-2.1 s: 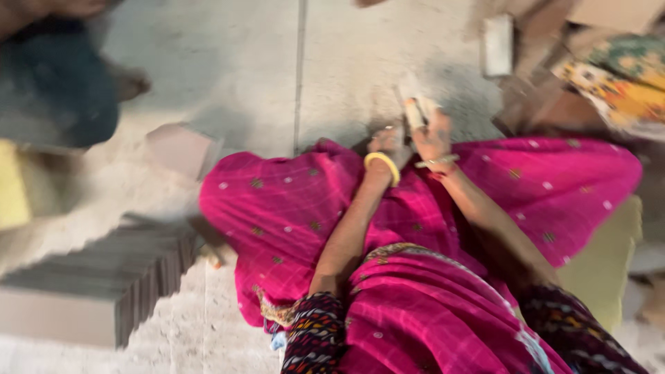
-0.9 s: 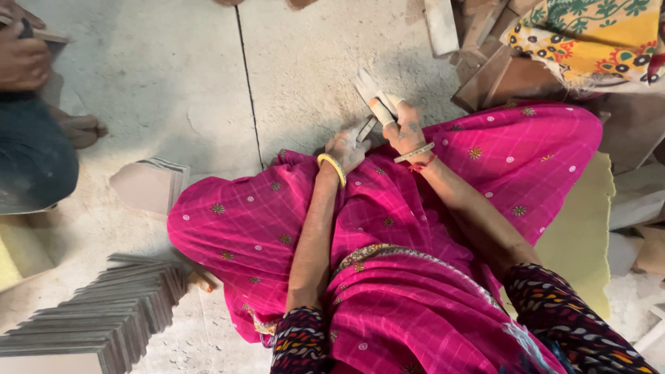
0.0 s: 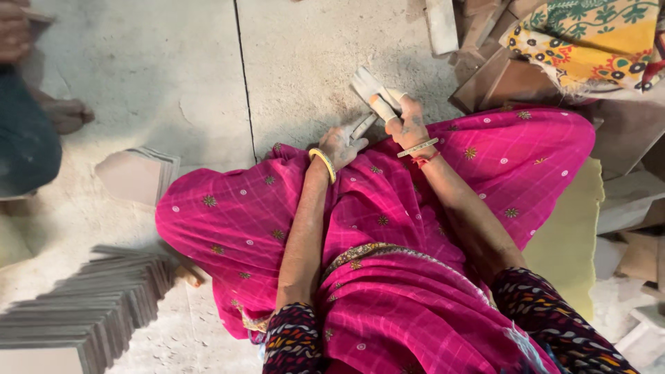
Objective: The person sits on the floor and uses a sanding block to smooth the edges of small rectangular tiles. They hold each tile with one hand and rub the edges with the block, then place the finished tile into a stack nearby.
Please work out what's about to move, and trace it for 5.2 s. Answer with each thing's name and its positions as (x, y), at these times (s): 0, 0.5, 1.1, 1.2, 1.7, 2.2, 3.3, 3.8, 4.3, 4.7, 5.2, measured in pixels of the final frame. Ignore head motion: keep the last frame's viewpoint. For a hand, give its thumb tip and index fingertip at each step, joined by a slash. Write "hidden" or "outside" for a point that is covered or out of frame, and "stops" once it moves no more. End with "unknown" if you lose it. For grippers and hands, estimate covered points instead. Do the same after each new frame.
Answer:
pale sanding block: (374, 90) (374, 87) (379, 89) (375, 87) (376, 95) (378, 89) (374, 105) (387, 92) (385, 83) (373, 69) (391, 74)
small rectangular tile: (364, 126) (368, 125) (369, 120) (370, 121) (369, 119) (379, 118) (369, 125) (374, 133) (368, 121) (362, 113) (376, 109)
left hand: (365, 144)/(363, 120) (368, 144)/(373, 119) (369, 141)/(376, 116) (372, 139)/(378, 113) (375, 135)/(377, 119) (384, 134)/(385, 119) (368, 143)/(371, 132) (370, 150)/(374, 128) (371, 138)/(368, 121) (375, 130)/(366, 87) (380, 127)/(376, 87)
right hand: (389, 116)/(380, 96) (383, 104)/(382, 92) (395, 113)/(385, 97) (393, 110)/(384, 94) (379, 109)/(379, 105) (391, 110)/(385, 95) (383, 116)/(383, 108) (388, 120)/(395, 99) (393, 105)/(388, 91) (378, 89)/(376, 79) (393, 98)/(393, 90)

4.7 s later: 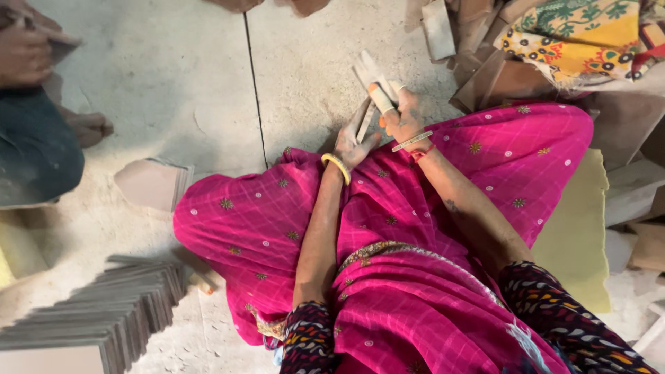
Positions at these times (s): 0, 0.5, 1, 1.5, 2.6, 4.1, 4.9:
pale sanding block: (374, 79) (392, 82) (375, 86) (371, 92) (390, 77) (389, 89) (393, 96)
small rectangular tile: (366, 122) (379, 117) (374, 128) (364, 124) (376, 127) (380, 116) (383, 116)
left hand: (379, 138)/(368, 97) (383, 135)/(378, 97) (382, 142)/(378, 109) (384, 127)/(375, 104) (371, 136)/(376, 105) (379, 133)/(390, 100) (377, 131)/(391, 99)
right hand: (380, 97)/(378, 88) (395, 105)/(394, 98) (383, 102)/(386, 89) (375, 111)/(378, 98) (392, 108)/(388, 99) (393, 101)/(393, 99) (401, 108)/(400, 101)

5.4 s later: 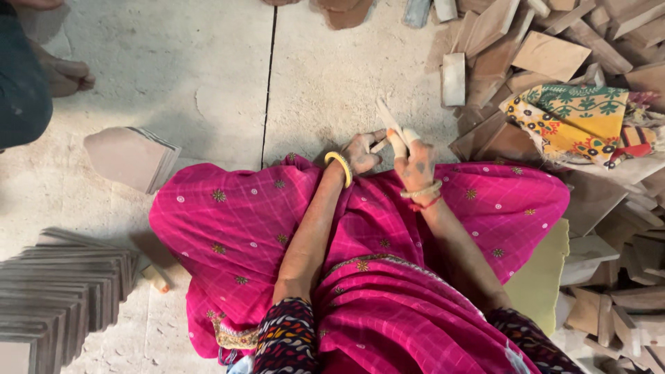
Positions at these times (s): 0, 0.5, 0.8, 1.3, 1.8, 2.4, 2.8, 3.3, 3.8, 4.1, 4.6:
pale sanding block: (392, 122) (388, 119) (424, 133) (389, 122) (374, 127) (380, 122) (381, 118) (397, 110) (364, 127) (371, 118) (383, 113)
small rectangular tile: (379, 145) (380, 148) (375, 140) (374, 143) (374, 151) (372, 149) (372, 149) (372, 137) (354, 153) (365, 155) (376, 143)
left hand: (376, 161)/(392, 134) (381, 163)/(395, 135) (373, 162)/(385, 132) (378, 158)/(385, 125) (384, 153)/(381, 148) (383, 158)/(382, 143) (385, 153)/(385, 127) (374, 149)/(374, 113) (356, 164)/(352, 154) (361, 162)/(360, 147) (381, 160)/(374, 144)
right hand: (396, 137)/(397, 130) (392, 139)/(389, 131) (421, 151)/(418, 147) (394, 136)/(398, 132) (386, 144)/(385, 136) (387, 137)/(387, 123) (391, 136)/(395, 121) (396, 131)/(391, 126) (367, 150)/(365, 148) (372, 149)/(369, 130) (384, 140)/(385, 133)

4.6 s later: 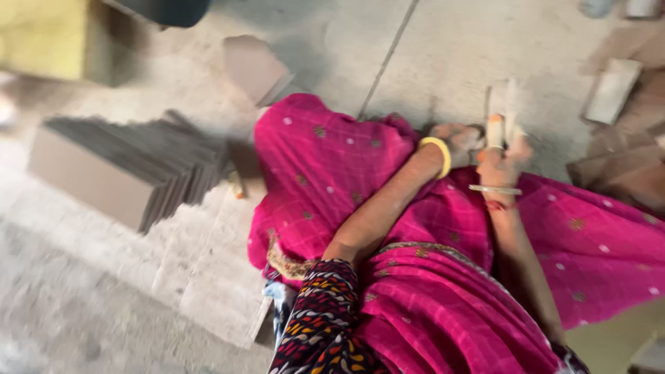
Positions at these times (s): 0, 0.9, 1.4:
pale sanding block: (503, 109) (467, 110) (481, 95)
small rectangular tile: (479, 139) (433, 121) (445, 126)
left hand: (477, 159)/(476, 139) (434, 134)/(445, 127) (443, 133)/(455, 128)
right hand: (491, 138)/(495, 131) (462, 135)/(471, 115) (471, 117)/(475, 109)

